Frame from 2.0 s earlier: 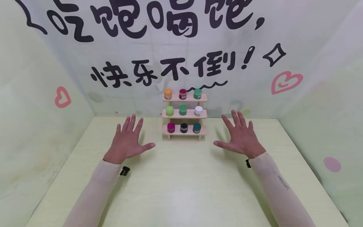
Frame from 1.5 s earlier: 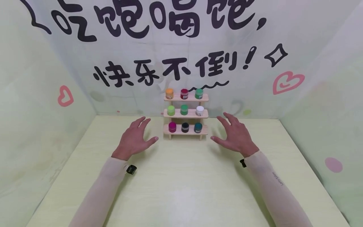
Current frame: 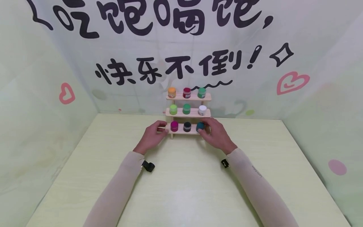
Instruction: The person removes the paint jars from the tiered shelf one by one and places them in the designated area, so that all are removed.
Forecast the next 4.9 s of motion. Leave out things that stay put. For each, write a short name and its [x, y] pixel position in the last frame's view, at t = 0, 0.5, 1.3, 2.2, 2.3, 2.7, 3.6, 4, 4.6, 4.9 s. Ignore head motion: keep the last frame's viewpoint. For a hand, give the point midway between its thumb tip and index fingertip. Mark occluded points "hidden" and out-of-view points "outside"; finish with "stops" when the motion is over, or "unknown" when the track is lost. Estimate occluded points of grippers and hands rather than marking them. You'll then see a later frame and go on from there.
orange paint jar: [172, 92] [172, 92] [172, 92] [172, 92] [172, 92] [172, 92] [168, 92] [155, 102] [152, 115] [152, 118]
left hand: [168, 128] [168, 126] [168, 127] [164, 122] [164, 119] [165, 100] [168, 91] [155, 100] [153, 115] [153, 118]

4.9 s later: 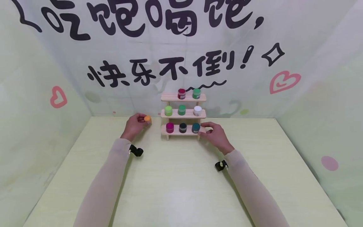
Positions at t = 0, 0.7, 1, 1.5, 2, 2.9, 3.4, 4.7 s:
dark red paint jar: [181, 94] [181, 94] [181, 94] [181, 94] [181, 94] [182, 94] [178, 95] [154, 107]
left hand: [148, 120] [147, 122] [146, 121] [149, 109] [166, 95] [183, 92] [181, 94] [155, 106]

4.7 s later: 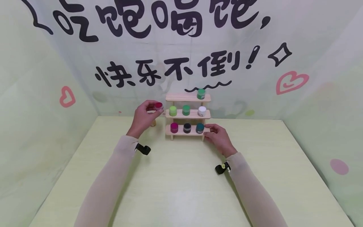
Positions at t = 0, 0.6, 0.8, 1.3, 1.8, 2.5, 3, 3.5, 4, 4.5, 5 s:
dark red paint jar: [159, 107] [148, 112] [146, 116] [142, 121] stops
left hand: [160, 106] [150, 111] [147, 114] [143, 120] [141, 121] [149, 106] [167, 96] [183, 92] [197, 93] [203, 92] [201, 94]

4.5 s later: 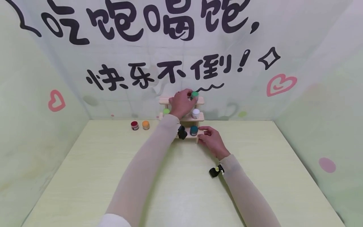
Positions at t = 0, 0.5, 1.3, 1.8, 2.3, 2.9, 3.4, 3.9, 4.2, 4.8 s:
green paint jar: [195, 96] [192, 97] [172, 101] [151, 107] [136, 114] [129, 121] [123, 123] [122, 126] stops
left hand: [196, 94] [194, 96] [173, 100] [153, 105] [138, 112] [129, 118] [123, 121] [122, 124] [122, 124] [120, 121]

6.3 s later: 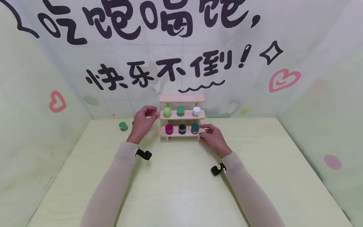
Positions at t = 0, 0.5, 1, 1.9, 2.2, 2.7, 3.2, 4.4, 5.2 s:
lime green paint jar: [167, 112] [167, 112] [167, 112] [162, 114] [159, 116] [151, 118] [146, 122] [144, 132] [144, 133]
left hand: [157, 110] [165, 111] [167, 111] [164, 113] [160, 114] [153, 117] [148, 121] [144, 132] [145, 127]

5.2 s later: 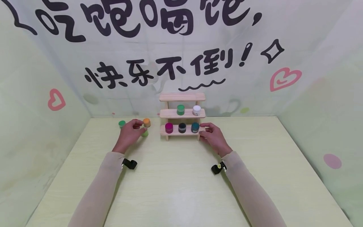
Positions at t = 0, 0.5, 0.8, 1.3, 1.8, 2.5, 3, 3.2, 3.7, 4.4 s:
green paint jar: [181, 110] [181, 110] [181, 110] [181, 110] [181, 110] [180, 110] [177, 111] [175, 112] [167, 112] [148, 115]
left hand: [145, 126] [151, 118] [156, 114] [166, 110] [175, 108] [182, 108] [179, 110] [177, 110] [169, 111] [150, 114]

